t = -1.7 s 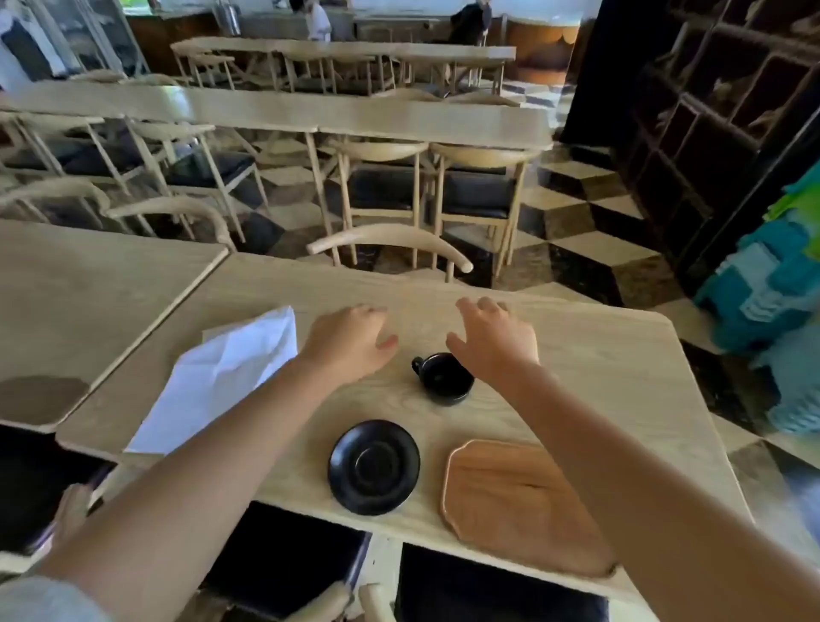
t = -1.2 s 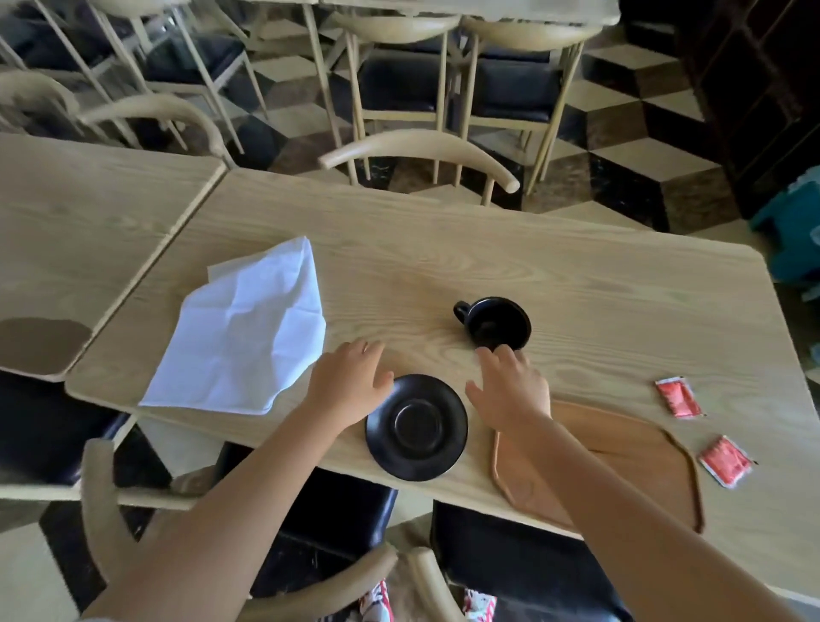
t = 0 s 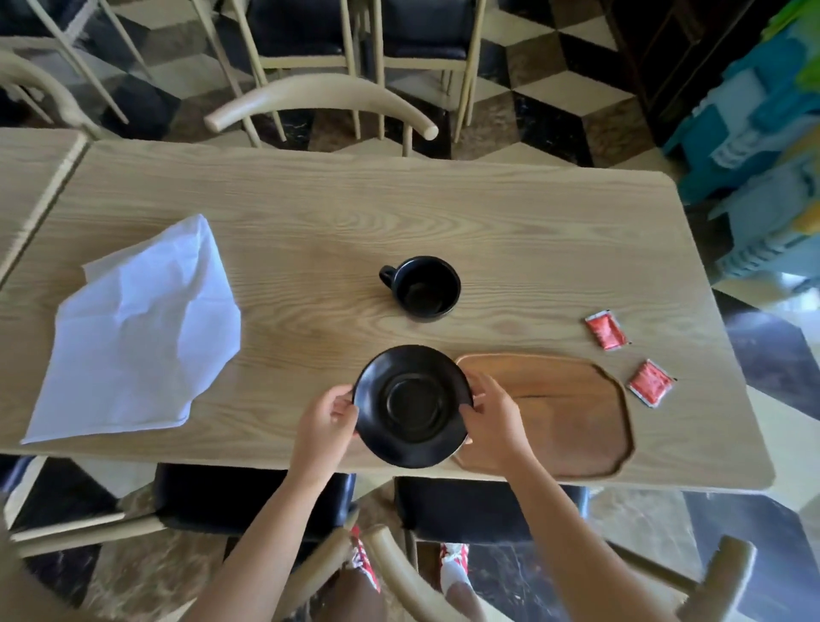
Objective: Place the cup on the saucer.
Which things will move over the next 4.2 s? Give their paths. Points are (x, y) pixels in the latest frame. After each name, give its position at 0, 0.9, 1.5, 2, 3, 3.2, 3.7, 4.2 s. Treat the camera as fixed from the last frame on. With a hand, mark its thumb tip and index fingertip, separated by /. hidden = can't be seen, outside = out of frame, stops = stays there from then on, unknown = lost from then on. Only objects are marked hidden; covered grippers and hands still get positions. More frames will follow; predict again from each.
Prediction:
black saucer: (413, 405) (491, 410) (485, 415) stops
black cup: (425, 286) (425, 286) (425, 286) (425, 286) (484, 341) (498, 397) (498, 407) (497, 405)
left hand: (354, 409)/(359, 393) (444, 412)/(446, 390) (423, 395)/(414, 369) (408, 342)/(414, 303) (446, 351)/(442, 327) (458, 403)/(460, 375) (460, 409)/(463, 382) (459, 408)/(462, 383)
right hand: (466, 408)/(457, 374) (547, 422)/(534, 393) (552, 390)/(543, 371) (473, 329)/(447, 293) (511, 362)/(517, 320) (521, 419)/(530, 375) (520, 425)/(529, 387) (525, 423)/(530, 385)

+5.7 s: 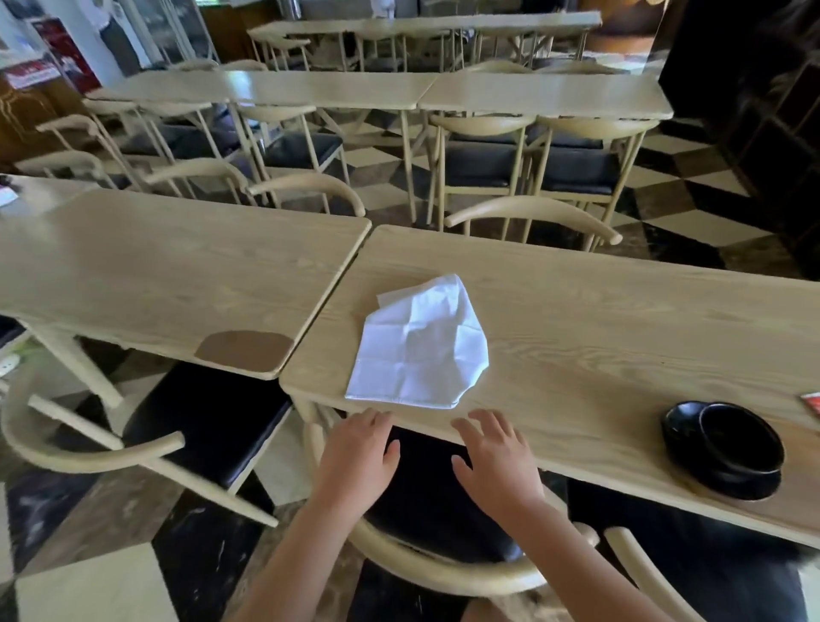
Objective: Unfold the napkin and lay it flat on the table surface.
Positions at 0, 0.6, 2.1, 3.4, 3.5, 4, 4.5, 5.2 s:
white cloth napkin: (420, 346) (420, 346) (420, 324) (460, 343) (461, 347) stops
left hand: (394, 456)/(394, 434) (403, 402)/(409, 381) (372, 298)/(362, 284) (362, 387)/(372, 381) (369, 384)/(371, 388) (374, 382)/(379, 367) (404, 362)/(403, 339) (442, 336)/(446, 320)
right hand: (458, 477)/(459, 439) (445, 442)/(442, 415) (511, 284)/(499, 271) (539, 435)/(519, 403) (531, 446)/(517, 417) (521, 415)/(532, 405) (496, 391)/(511, 370) (503, 336)/(513, 319)

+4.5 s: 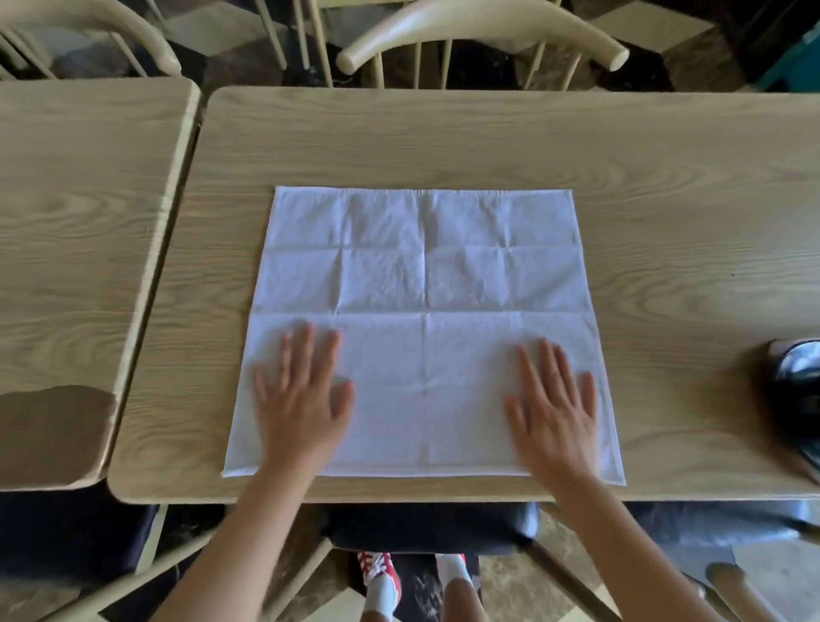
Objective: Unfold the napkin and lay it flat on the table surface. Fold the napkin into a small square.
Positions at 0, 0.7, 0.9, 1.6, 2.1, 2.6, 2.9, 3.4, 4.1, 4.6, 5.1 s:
white cloth napkin: (425, 328) (425, 328) (425, 328) (425, 328) (425, 328) (425, 328) (428, 337) (457, 429) (439, 375) (438, 372) (441, 369)
left hand: (345, 379)/(330, 331) (395, 304)/(393, 268) (334, 271)/(311, 235) (336, 233)/(313, 193) (375, 463)/(377, 399) (320, 497)/(348, 454) (329, 477)/(333, 479) (315, 531)/(321, 540) (316, 310)/(316, 308) (314, 298)/(312, 285) (424, 347)/(420, 301)
right hand: (512, 394)/(526, 346) (500, 288)/(506, 246) (535, 276)/(552, 238) (515, 220)/(534, 182) (522, 435)/(512, 408) (542, 491)/(526, 455) (570, 466)/(562, 470) (634, 509)/(635, 521) (549, 296)/(548, 297) (542, 286)/(541, 287) (472, 332)/(480, 286)

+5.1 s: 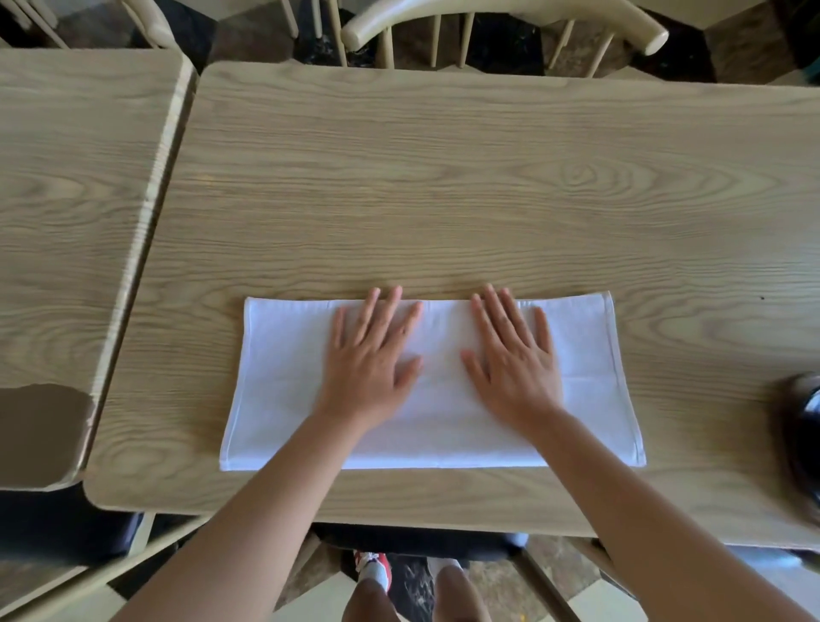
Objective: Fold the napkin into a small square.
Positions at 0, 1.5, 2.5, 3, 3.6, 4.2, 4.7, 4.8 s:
white cloth napkin: (433, 382) (433, 382) (433, 410) (359, 414) (335, 407) (357, 421) (465, 434) (467, 436)
left hand: (415, 360)/(414, 310) (327, 435)/(291, 381) (480, 460)/(469, 413) (408, 351)/(407, 363) (240, 383)/(240, 394) (267, 396)/(268, 402) (368, 394)/(365, 395) (373, 388)/(360, 361)
right hand: (467, 347)/(480, 297) (552, 430)/(571, 378) (598, 394)/(593, 398) (395, 402)/(390, 412) (383, 388)/(379, 360) (443, 360)/(441, 384) (558, 367)/(559, 398) (558, 367)/(569, 351)

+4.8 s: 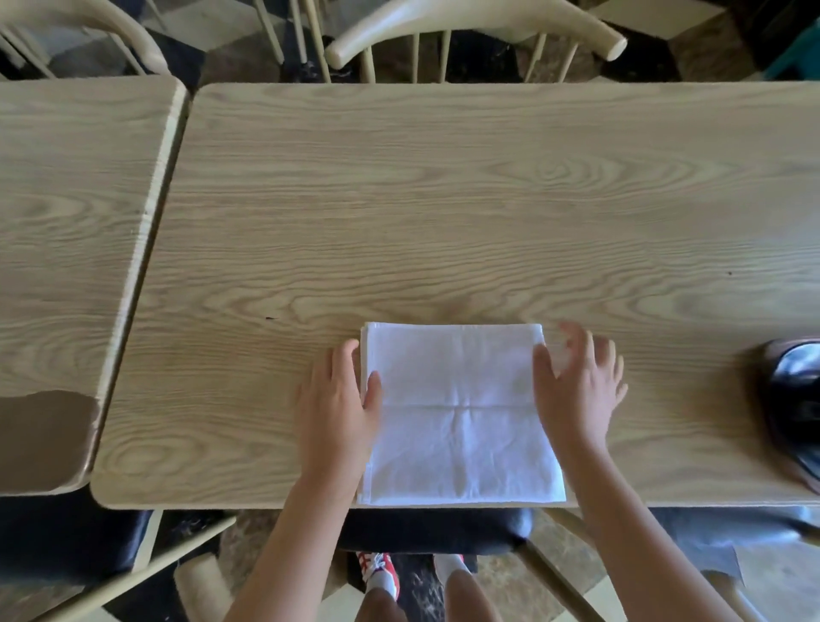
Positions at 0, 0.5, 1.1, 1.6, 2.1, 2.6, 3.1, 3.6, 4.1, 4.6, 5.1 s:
white cloth napkin: (460, 413) (460, 418) (460, 418) (460, 418) (460, 418) (459, 428) (456, 394) (451, 393) (450, 391) (450, 391) (450, 421)
left hand: (369, 375)/(356, 350) (422, 384)/(411, 330) (462, 462)/(459, 406) (419, 482)/(410, 417) (349, 517)/(403, 451) (350, 479)/(378, 442) (360, 399)/(356, 417) (359, 399)/(352, 406) (451, 402)/(442, 356) (410, 402)/(396, 340) (493, 411)/(502, 356)
right hand: (543, 345)/(553, 331) (489, 376)/(503, 329) (477, 451)/(478, 405) (517, 469)/(530, 407) (531, 505)/(524, 434) (551, 465)/(533, 430) (548, 407)/(548, 415) (542, 405)/(546, 412) (466, 388)/(462, 344) (496, 408)/(505, 353) (477, 533)/(492, 468)

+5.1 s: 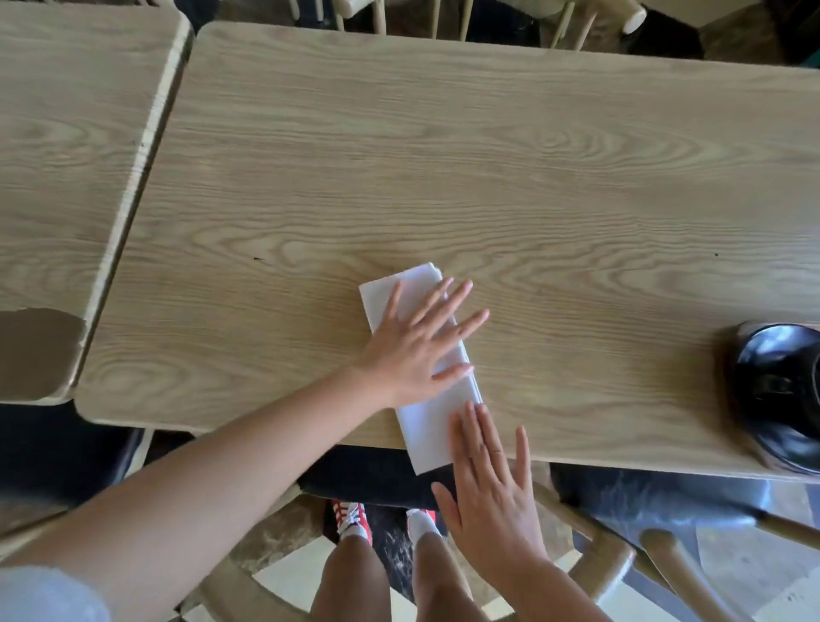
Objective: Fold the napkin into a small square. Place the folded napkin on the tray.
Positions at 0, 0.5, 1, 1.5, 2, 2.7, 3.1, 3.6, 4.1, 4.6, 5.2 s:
white cloth napkin: (423, 369) (426, 371) (424, 366) (423, 349) (423, 322) (447, 306) (447, 306) (495, 337) (514, 358) (790, 355) hidden
left hand: (466, 364)/(481, 313) (448, 388)/(464, 332) (381, 403)/(405, 375) (384, 390)/(394, 361) (381, 334)/(381, 337) (421, 323)/(420, 282) (436, 379)/(428, 316) (419, 364)/(410, 345) (419, 362)/(424, 369) (445, 320)/(457, 308) (443, 461)/(517, 380)
right hand: (439, 475)/(460, 419) (474, 435)/(447, 426) (456, 428)/(445, 410) (474, 383)/(454, 369) (449, 341)/(460, 362) (432, 323)/(441, 281) (445, 364)/(445, 316) (492, 358)/(527, 332) (491, 357)/(487, 357) (545, 316)/(529, 313) (641, 453)/(658, 384)

